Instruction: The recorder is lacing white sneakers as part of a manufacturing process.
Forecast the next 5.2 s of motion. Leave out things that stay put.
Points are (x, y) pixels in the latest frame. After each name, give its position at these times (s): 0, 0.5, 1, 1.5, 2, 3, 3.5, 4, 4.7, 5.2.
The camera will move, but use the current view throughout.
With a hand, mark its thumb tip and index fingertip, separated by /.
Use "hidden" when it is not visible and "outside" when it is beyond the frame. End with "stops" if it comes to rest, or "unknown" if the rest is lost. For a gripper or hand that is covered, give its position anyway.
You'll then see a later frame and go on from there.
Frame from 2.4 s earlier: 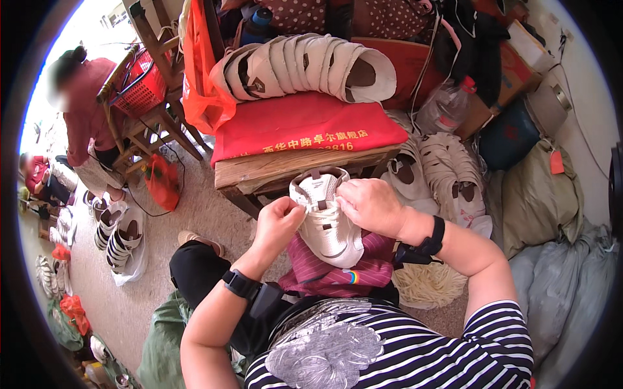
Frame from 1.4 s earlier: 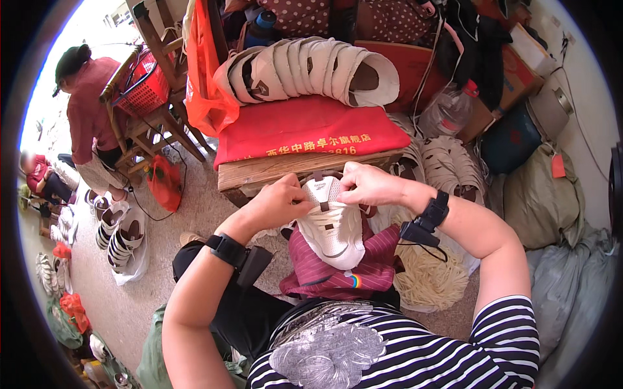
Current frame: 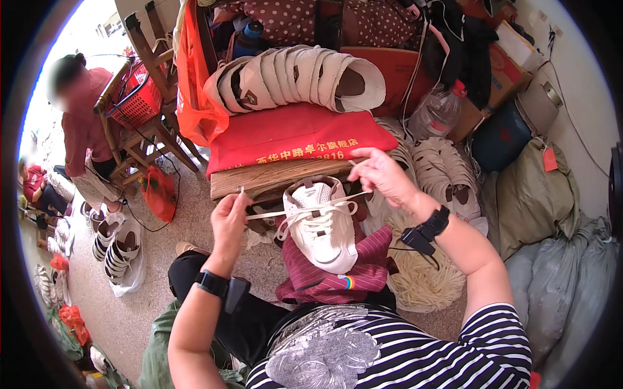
white sneaker upper: hidden hidden hidden hidden hidden hidden hidden (215, 253) (237, 267) (312, 209)
left hand: (243, 194)/(250, 200) (286, 213)/(288, 220) (288, 211)/(285, 219) (291, 207)/(287, 204) (289, 165)/(291, 169) (275, 239)/(274, 235) (291, 246)/(293, 241) (207, 253)/(208, 246) (223, 242)/(242, 226) (262, 197)/(264, 205)
right hand: (358, 168)/(353, 159) (344, 198)/(343, 197) (338, 199)/(332, 187) (334, 202)/(337, 196) (325, 145)/(331, 146) (340, 188)/(344, 188) (354, 384)/(300, 383) (316, 344)/(289, 343) (284, 297)/(262, 269) (344, 198)/(327, 196)

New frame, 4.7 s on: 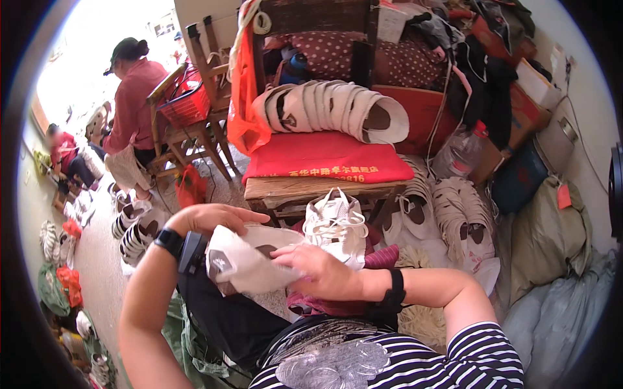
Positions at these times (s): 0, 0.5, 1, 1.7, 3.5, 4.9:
white sneaker upper: (253, 260) (329, 222) (339, 234) (348, 245) (340, 231) (345, 232)
white shoelace: hidden hidden hidden hidden (372, 256) (351, 241)
left hand: (247, 231)/(266, 225) (288, 202)/(288, 209) (302, 227)/(302, 234) (334, 205)/(327, 191) (353, 274)/(357, 279) (344, 249)/(346, 231)
right hand: (290, 289)/(276, 259) (357, 212)/(344, 210) (366, 218)/(355, 223) (355, 205)/(359, 192) (393, 250)/(392, 249) (355, 237)/(360, 234)

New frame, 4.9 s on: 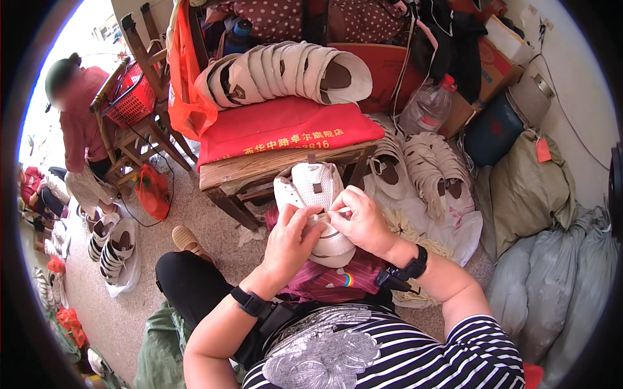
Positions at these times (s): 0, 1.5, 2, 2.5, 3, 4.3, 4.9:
white shoelace: (326, 218) (314, 211) (315, 212) (315, 212) (317, 213) (324, 213) (322, 212)
left hand: (319, 228)/(319, 208) (105, 228)/(104, 224) (138, 196)/(156, 192) (281, 197)/(285, 187) (297, 218)/(296, 228) (304, 221)/(303, 200) (300, 223)/(296, 216)
right hand: (330, 213)/(334, 209) (396, 222)/(397, 224) (445, 221)/(440, 215) (422, 208)/(421, 203) (339, 207)/(337, 214) (340, 218)/(340, 225) (337, 212)/(338, 224)

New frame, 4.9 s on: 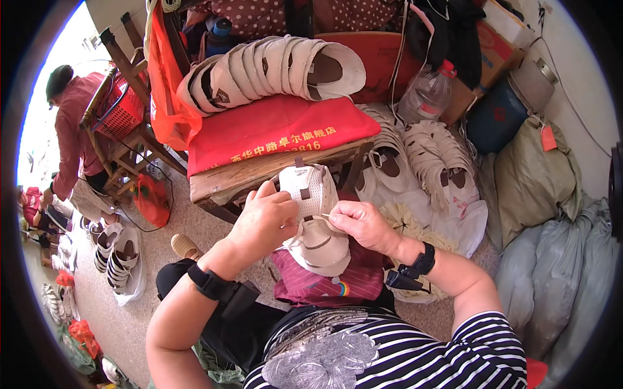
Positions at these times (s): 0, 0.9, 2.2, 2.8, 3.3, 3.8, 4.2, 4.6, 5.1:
white sneaker upper: (313, 219) (314, 223) (316, 219) (313, 220) (314, 226) (305, 225) (300, 256) (307, 240) (307, 227)
white shoelace: (316, 218) (292, 239) (316, 215) (321, 208) (308, 204) (284, 149) (301, 165) (316, 177) (318, 125)
left hand: (293, 230)/(289, 224) (290, 226)/(287, 224) (300, 186)/(300, 196) (296, 183)/(298, 192) (294, 183)/(296, 184) (296, 206)/(317, 198) (289, 198)/(316, 235) (298, 141)/(324, 173) (293, 167)/(329, 224)
right hand: (332, 218)/(334, 229) (323, 219)/(321, 200) (331, 214)/(335, 201) (320, 159)/(319, 164) (302, 190)/(295, 183) unknown

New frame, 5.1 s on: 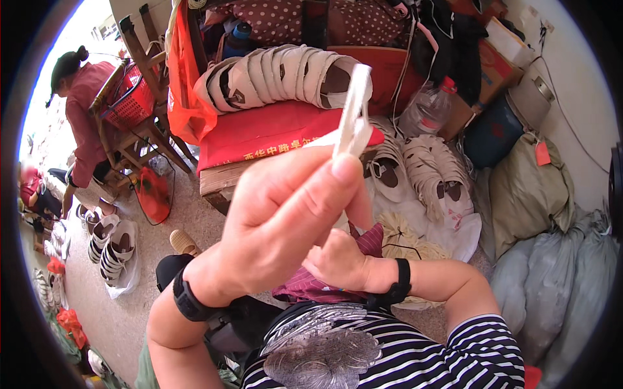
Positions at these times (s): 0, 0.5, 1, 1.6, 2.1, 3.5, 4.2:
white shoelace: (352, 122) (273, 179) (307, 213) (307, 212) (304, 219) (305, 215) (311, 197)
left hand: (335, 151)/(353, 205) (162, 148)/(170, 149) (118, 234)/(119, 228) (267, 205)/(273, 202) (288, 215)/(292, 226) (298, 209)/(290, 205) (305, 163)/(303, 166)
right hand: (300, 252)/(302, 242) (339, 170)/(327, 171) (467, 161)/(468, 159) (344, 201)/(342, 201) (333, 208)/(337, 206) (329, 204)/(332, 198) (325, 172)/(327, 182)

